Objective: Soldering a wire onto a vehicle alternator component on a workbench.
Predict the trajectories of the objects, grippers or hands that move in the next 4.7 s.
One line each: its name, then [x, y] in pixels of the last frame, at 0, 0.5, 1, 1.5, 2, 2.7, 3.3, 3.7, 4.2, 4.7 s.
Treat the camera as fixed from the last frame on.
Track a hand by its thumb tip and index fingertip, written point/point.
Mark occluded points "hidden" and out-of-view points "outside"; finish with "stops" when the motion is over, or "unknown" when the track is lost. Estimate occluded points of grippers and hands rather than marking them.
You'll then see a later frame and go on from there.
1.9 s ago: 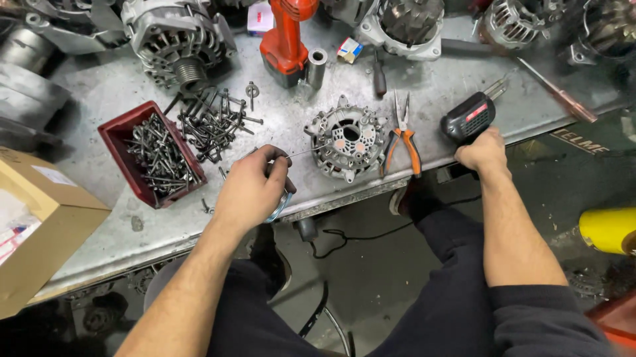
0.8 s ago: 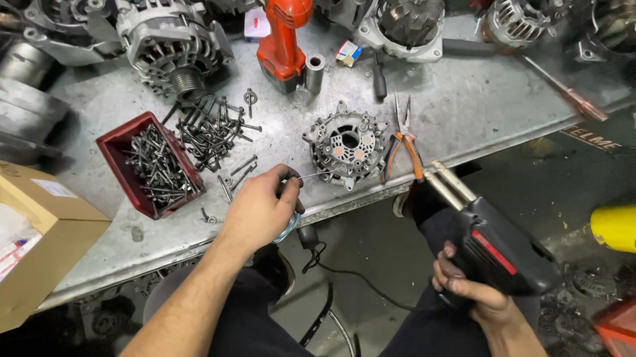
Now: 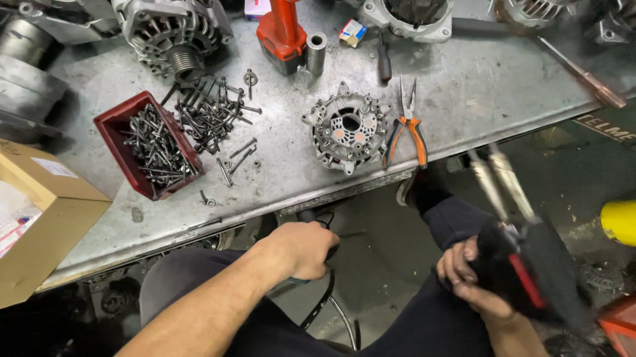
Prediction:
black soldering gun: [532, 270] [517, 241] [495, 247] [497, 246] [492, 245] [490, 243] [486, 242] [484, 241] [482, 242] [504, 253]
left hand: [316, 267]/[324, 255] [308, 270]/[319, 259] [315, 256]/[314, 239] [309, 245]/[312, 232] [312, 240]/[313, 234] [314, 243]/[316, 236] [312, 247]/[311, 245] stops
right hand: [459, 287]/[472, 253] [501, 283]/[477, 247] [471, 293]/[451, 255] [471, 290]/[451, 255] [466, 290]/[446, 254] [462, 289]/[443, 254] [460, 287]/[442, 254] [460, 287]/[442, 253] [460, 288]/[441, 254] [453, 288]/[452, 252]

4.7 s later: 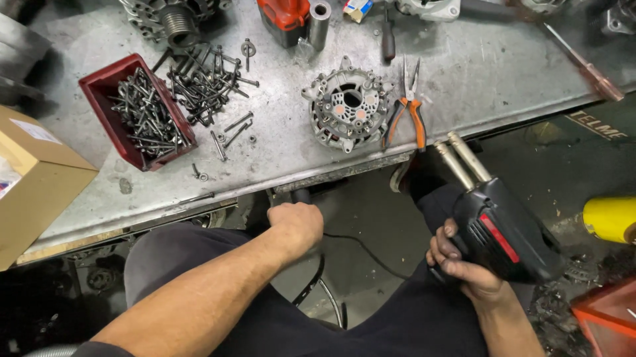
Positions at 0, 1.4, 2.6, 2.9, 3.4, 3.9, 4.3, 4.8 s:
black soldering gun: [499, 236] [517, 224] [525, 228] [526, 229] [526, 236] stops
blue spool of solder wire: hidden [234, 177] [258, 132] stops
left hand: [308, 227]/[305, 230] [265, 154]/[263, 151] [302, 202]/[305, 213] [302, 201]/[305, 213] [302, 200]/[304, 210] [304, 199]/[302, 207] [302, 199]/[305, 210] [296, 196]/[303, 208]
right hand: [447, 270]/[447, 235] [492, 268]/[482, 201] [516, 268]/[495, 223] [520, 272]/[496, 237] [516, 287]/[491, 242] [520, 288]/[487, 217] [516, 284]/[485, 219] [519, 286]/[492, 235]

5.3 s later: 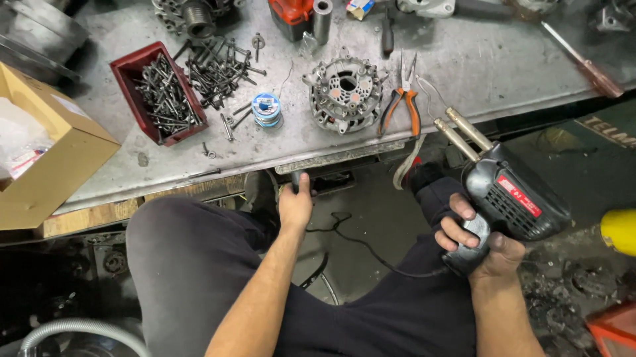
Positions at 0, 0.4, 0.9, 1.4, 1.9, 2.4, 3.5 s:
black soldering gun: [508, 198] [507, 194] [516, 196] [526, 195] [516, 207] stops
black power plug with cord: [299, 180] [329, 202] [372, 185] [380, 168] [382, 164] [382, 163] [386, 168]
left hand: [306, 176]/[308, 192] [335, 206]/[326, 212] [383, 192]/[372, 188] [386, 174]/[382, 178] [386, 167]/[382, 174] [385, 168]/[380, 175] [401, 198]/[400, 200]
right hand: [497, 244]/[472, 184] [495, 238]/[475, 177] [512, 229]/[482, 180] [527, 227]/[492, 189] [497, 242]/[483, 188] [485, 247]/[475, 201] [494, 243]/[481, 195]

